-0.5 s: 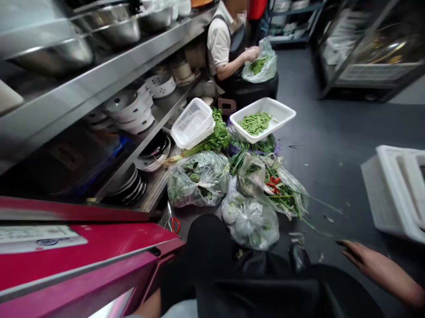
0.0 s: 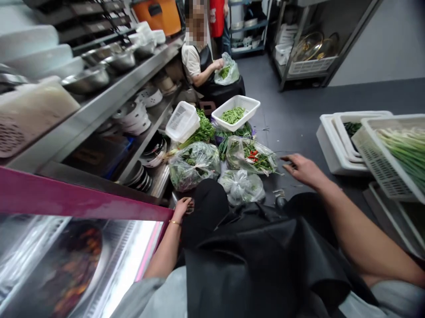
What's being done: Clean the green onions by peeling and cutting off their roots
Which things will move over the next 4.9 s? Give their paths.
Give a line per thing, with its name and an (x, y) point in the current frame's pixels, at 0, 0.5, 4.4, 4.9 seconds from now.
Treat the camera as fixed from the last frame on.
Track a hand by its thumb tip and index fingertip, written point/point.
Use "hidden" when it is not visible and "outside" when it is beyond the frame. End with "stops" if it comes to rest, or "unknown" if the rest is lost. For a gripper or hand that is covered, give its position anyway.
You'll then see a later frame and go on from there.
left hand: (192, 192)/(192, 195) (259, 158)/(254, 159) (254, 195)/(253, 197) (220, 161)/(218, 162)
right hand: (283, 166)/(279, 160) (251, 173)/(250, 171) (332, 260)/(325, 259) (325, 175)/(321, 173)

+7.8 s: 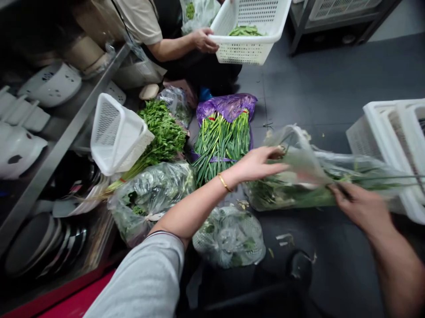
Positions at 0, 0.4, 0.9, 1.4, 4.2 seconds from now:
large green onion bundle in purple bag: (224, 134) (224, 134) (224, 138) (220, 140) (165, 201)
purple plastic tie strip: (219, 160) (219, 160) (204, 161) (187, 162) (54, 207)
left hand: (283, 162)/(280, 153) (204, 164)/(200, 156) (218, 168)/(219, 167) (186, 154)/(187, 164) outside
right hand: (328, 189)/(330, 189) (280, 180)/(277, 167) (225, 171)/(228, 171) (219, 162)/(222, 164) outside/(138, 304)

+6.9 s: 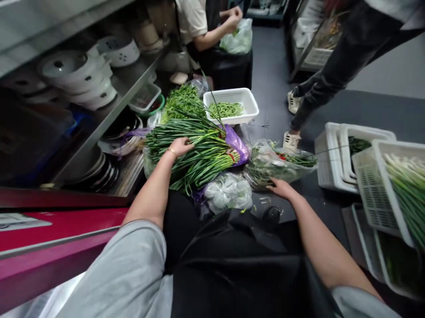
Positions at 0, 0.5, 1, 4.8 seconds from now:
left hand: (193, 147)/(192, 144) (205, 193)/(205, 190) (212, 150)/(213, 144) unknown
right hand: (267, 186)/(267, 183) (258, 195)/(257, 189) (244, 188)/(242, 185) (251, 186)/(248, 181)

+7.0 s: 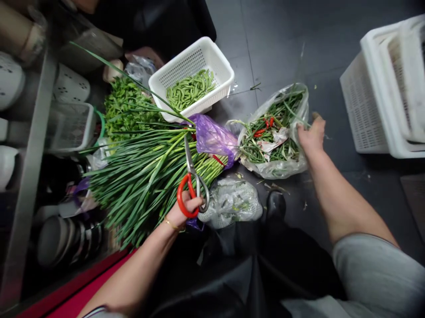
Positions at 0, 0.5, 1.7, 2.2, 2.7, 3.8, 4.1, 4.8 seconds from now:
red-handled scissors: (191, 178) (249, 181) (249, 159) (246, 161) (245, 163) (246, 163) (247, 164) (241, 166)
left hand: (202, 202)/(198, 205) (241, 205)/(239, 197) (192, 165)/(194, 162) (209, 149)/(205, 144) (201, 168)/(204, 160) (217, 167)/(208, 149) (206, 161)/(204, 154) unknown
right hand: (298, 126)/(310, 118) (232, 188)/(235, 191) (243, 164)/(244, 166) (240, 167)/(242, 168) (240, 168)/(242, 169) (239, 169)/(244, 171) (241, 170)/(246, 172) (236, 177)/(245, 176)

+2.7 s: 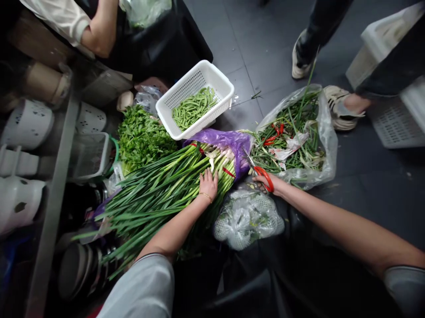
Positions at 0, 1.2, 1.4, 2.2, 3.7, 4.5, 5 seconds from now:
red-handled scissors: (258, 172) (258, 172) (259, 173) (254, 177) hidden (285, 247) (291, 248)
handful of green onions with roots: hidden (214, 176) (209, 173) hidden (183, 212) (190, 218) (202, 214)
left hand: (211, 182)/(213, 173) (228, 179)/(216, 161) (216, 174)/(212, 166) unknown
right hand: (252, 178)/(255, 179) (252, 179)/(257, 181) (254, 180)/(259, 181) (250, 189)/(260, 187) unknown

